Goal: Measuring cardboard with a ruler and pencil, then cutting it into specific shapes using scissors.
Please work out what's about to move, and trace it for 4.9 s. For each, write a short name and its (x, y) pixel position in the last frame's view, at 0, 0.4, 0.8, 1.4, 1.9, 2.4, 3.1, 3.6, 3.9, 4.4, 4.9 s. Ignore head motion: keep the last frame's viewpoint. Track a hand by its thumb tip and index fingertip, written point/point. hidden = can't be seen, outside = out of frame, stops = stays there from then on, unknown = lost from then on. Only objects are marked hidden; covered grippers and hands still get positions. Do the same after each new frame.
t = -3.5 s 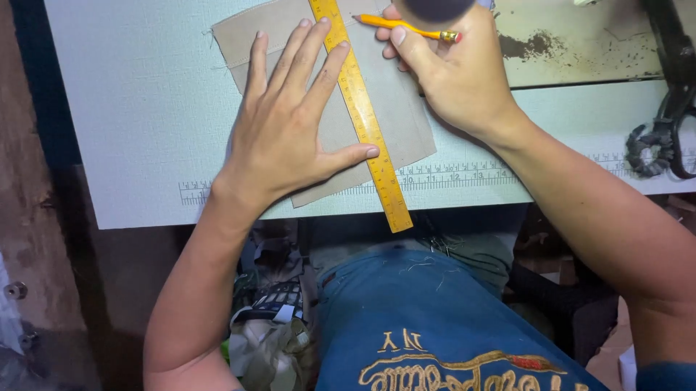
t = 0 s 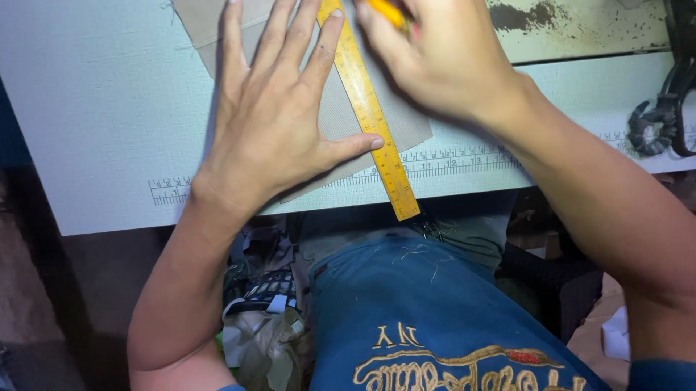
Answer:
yellow ruler: (357, 85) (359, 100) (292, 130) (205, 20) (156, 111) outside (131, 1) stops
yellow pencil: (389, 12) (551, 244) (435, 265) (564, 203) (581, 69) (588, 23) stops
large black scissors: (680, 65) (680, 65) (680, 65) (680, 65) (680, 65) (680, 65) (694, 59) (462, 239) (434, 219) stops
large beige fabric panel: (310, 71) (317, 89) (322, 92) (322, 92) (322, 92) (322, 92) (297, 87) (293, 84) stops
left hand: (384, 139)/(338, 9) (400, 169)/(351, 41) (343, 163)/(212, 90) (256, 90)/(228, 39) outside outside (354, 127)/(302, 34) (361, 153)/(317, 68) stops
right hand: (380, 30)/(379, 36) (513, 236)/(482, 251) (390, 268)/(393, 273) (615, 196)/(510, 192) (551, 86)/(581, 111) (622, 36)/(644, 46) (637, 202)/(676, 154) (522, 321)/(519, 317) (465, 306)/(485, 301) (467, 308)/(485, 304) (471, 307)/(484, 303)

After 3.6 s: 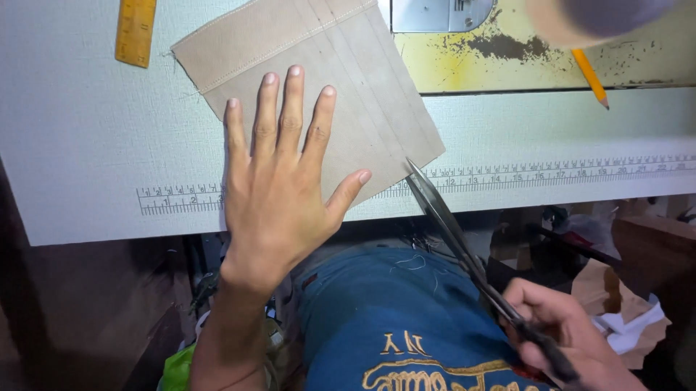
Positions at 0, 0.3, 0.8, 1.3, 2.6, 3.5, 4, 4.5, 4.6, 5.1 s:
large black scissors: (468, 261) (439, 240) (437, 241) (440, 240) (426, 212) (413, 187) (420, 223) (412, 211) (414, 213) (393, 183)
large beige fabric panel: (315, 103) (308, 101) (308, 104) (311, 105) (308, 98) (305, 90) (316, 153) (314, 150) stops
left hand: (369, 171)/(331, 86) (368, 172)/(330, 86) (368, 173)/(331, 86) (368, 172)/(331, 87) (370, 171)/(329, 85) (374, 181)/(325, 91) (368, 174)/(323, 97) stops
right hand: (519, 341)/(512, 335) (463, 324)/(480, 319) (465, 327)/(480, 322) (469, 326)/(479, 321) (449, 298)/(463, 291) (440, 282)/(460, 277) (452, 309)/(466, 297) (450, 300)/(466, 291) (451, 300)/(467, 292) (438, 276)/(453, 265)

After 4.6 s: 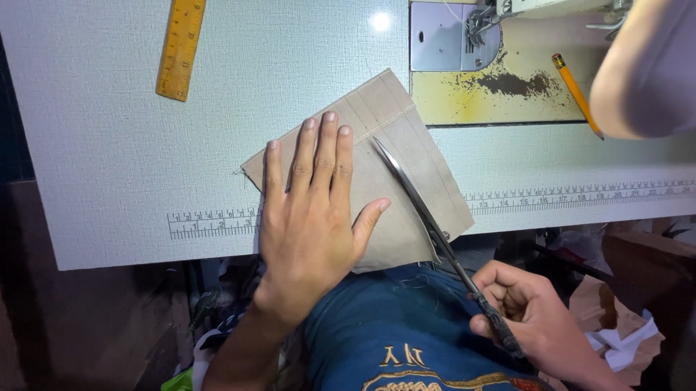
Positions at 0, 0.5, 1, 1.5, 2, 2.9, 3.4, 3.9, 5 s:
large black scissors: (440, 239) (426, 213) (426, 210) (414, 194) (418, 194) (498, 198) outside outside outside
large beige fabric panel: (355, 184) (353, 183) (350, 183) (344, 185) (345, 185) (324, 169) (382, 155) stops
narrow beige fabric strip: hidden hidden hidden hidden hidden (421, 156) (443, 167) (458, 146) (377, 178)
left hand: (389, 199)/(345, 127) (390, 198)/(344, 126) (392, 198)/(345, 125) (392, 200)/(344, 125) (392, 199)/(343, 125) (372, 161)/(305, 90) (392, 91)/(380, 92) (419, 101)/(416, 88) (303, 151)/(291, 160)
right hand: (466, 320)/(480, 311) (454, 297)/(466, 286) (450, 293)/(465, 288) (443, 280)/(461, 275) (447, 281)/(463, 278) (532, 283)/(534, 257) (678, 240)/(683, 193) (444, 218)/(435, 198) (443, 208)/(486, 220)

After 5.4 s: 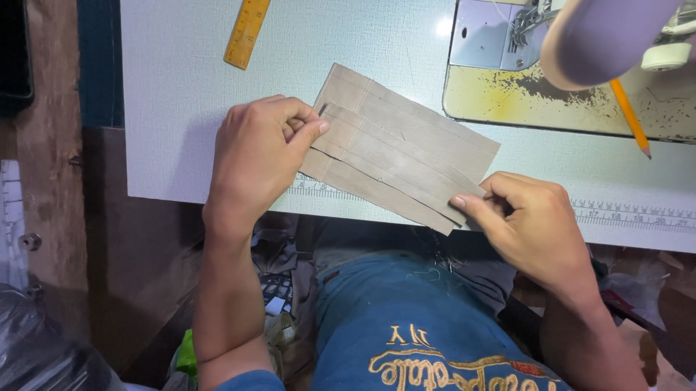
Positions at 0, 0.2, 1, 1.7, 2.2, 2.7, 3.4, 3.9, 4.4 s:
large beige fabric panel: (402, 141) (402, 141) (394, 119) (396, 118) (393, 126) (382, 130) (356, 145) stops
narrow beige fabric strip: (389, 165) (390, 166) (384, 151) (387, 150) (386, 155) (385, 159) (381, 152) (378, 161) (381, 161)
left hand: (326, 125)/(317, 134) (318, 126)/(315, 134) (302, 125)/(297, 137) (319, 122)/(306, 102) (389, 164)/(380, 99) (307, 149)/(302, 142) (294, 134)/(299, 127) (294, 141)/(294, 141) (299, 147)/(289, 141)
right hand: (456, 200)/(495, 222) (465, 203)/(492, 225) (463, 174)/(484, 193) (471, 168)/(474, 177) (469, 154)/(478, 167) (466, 157)/(479, 162) (465, 150)/(481, 158) (462, 159)/(479, 168) (463, 160)/(479, 163)

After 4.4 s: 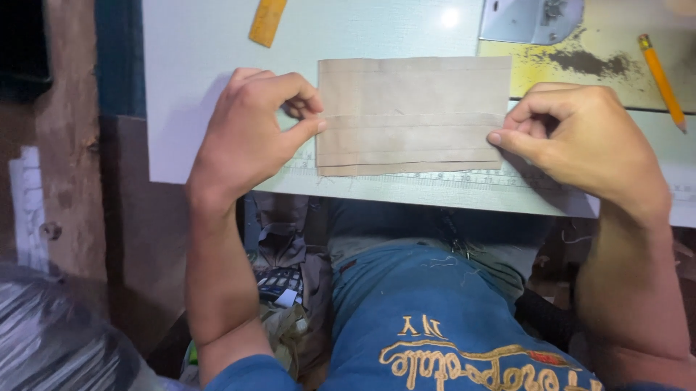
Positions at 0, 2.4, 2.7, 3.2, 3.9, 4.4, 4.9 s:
large black scissors: hidden hidden (437, 227) (473, 204) (520, 265) (494, 214) (495, 215)
large beige fabric panel: (412, 114) (412, 114) (412, 114) (412, 114) (409, 104) (398, 103) (401, 102)
narrow beige fabric strip: (409, 139) (388, 139) (388, 139) (388, 139) (390, 138) (385, 143) (384, 143)
left hand: (325, 126)/(316, 119) (293, 145)/(285, 154) (294, 145)/(286, 152) (298, 140)/(288, 148) (444, 136)/(442, 65) stops
right hand: (492, 137)/(509, 140) (662, 294)/(649, 275) (462, 305)/(483, 302) (482, 284)/(497, 296) (537, 333)/(542, 328) (491, 290)/(513, 293) (488, 295)/(514, 300)

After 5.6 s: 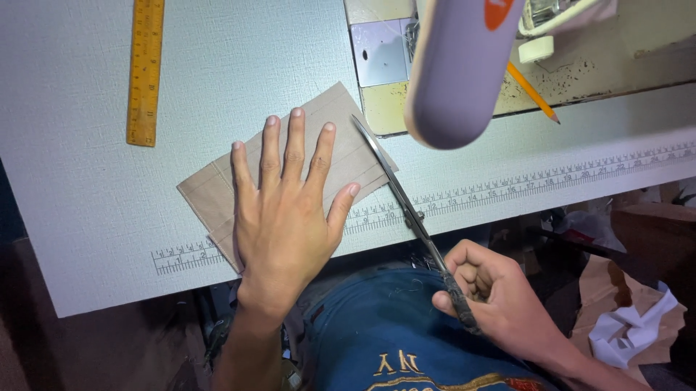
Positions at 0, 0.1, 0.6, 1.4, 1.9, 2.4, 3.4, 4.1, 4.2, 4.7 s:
large black scissors: (414, 218) (410, 214) (409, 205) (396, 181) (387, 171) (382, 171) (663, 140) (663, 76) stops
large beige fabric panel: (287, 178) (286, 178) (287, 177) (287, 178) (286, 177) (285, 176) (348, 165) stops
narrow beige fabric strip: (303, 203) (303, 204) (303, 203) (301, 203) (300, 200) (299, 199) (345, 234) (345, 234) (353, 227) (341, 236)
thin beige fabric offcut: hidden hidden hidden hidden hidden (388, 153) (486, 322) (472, 294) stops
left hand: (355, 186)/(329, 123) (354, 186)/(330, 123) (354, 186)/(330, 123) (356, 185)/(330, 122) (355, 186)/(329, 121) (356, 186)/(330, 121) (462, 281)/(450, 273) (263, 150)/(233, 133) (273, 146)/(253, 145) (218, 173)/(228, 166)
right hand: (432, 296)/(456, 288) (430, 292)/(454, 287) (435, 293)/(455, 287) (419, 270)/(447, 265) (415, 254)/(439, 252) (412, 254)/(439, 253) (606, 241)/(634, 195) unknown

